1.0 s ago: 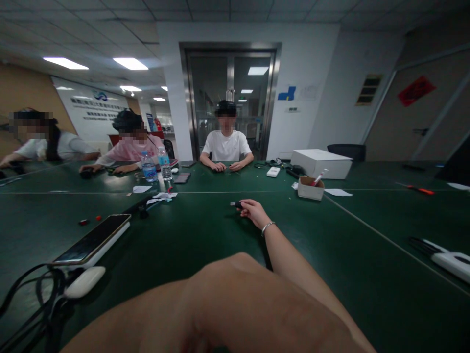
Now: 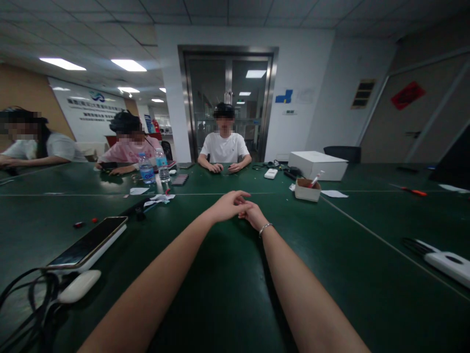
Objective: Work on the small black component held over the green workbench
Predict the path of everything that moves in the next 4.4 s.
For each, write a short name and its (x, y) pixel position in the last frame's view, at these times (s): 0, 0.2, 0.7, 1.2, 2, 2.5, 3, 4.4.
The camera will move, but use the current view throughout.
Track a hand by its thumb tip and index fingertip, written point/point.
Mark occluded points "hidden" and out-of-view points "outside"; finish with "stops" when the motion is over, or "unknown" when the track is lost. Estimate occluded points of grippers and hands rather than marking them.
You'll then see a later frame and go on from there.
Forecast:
left hand: (251, 207)/(250, 197) (236, 202)/(233, 201) (234, 206)/(232, 206) stops

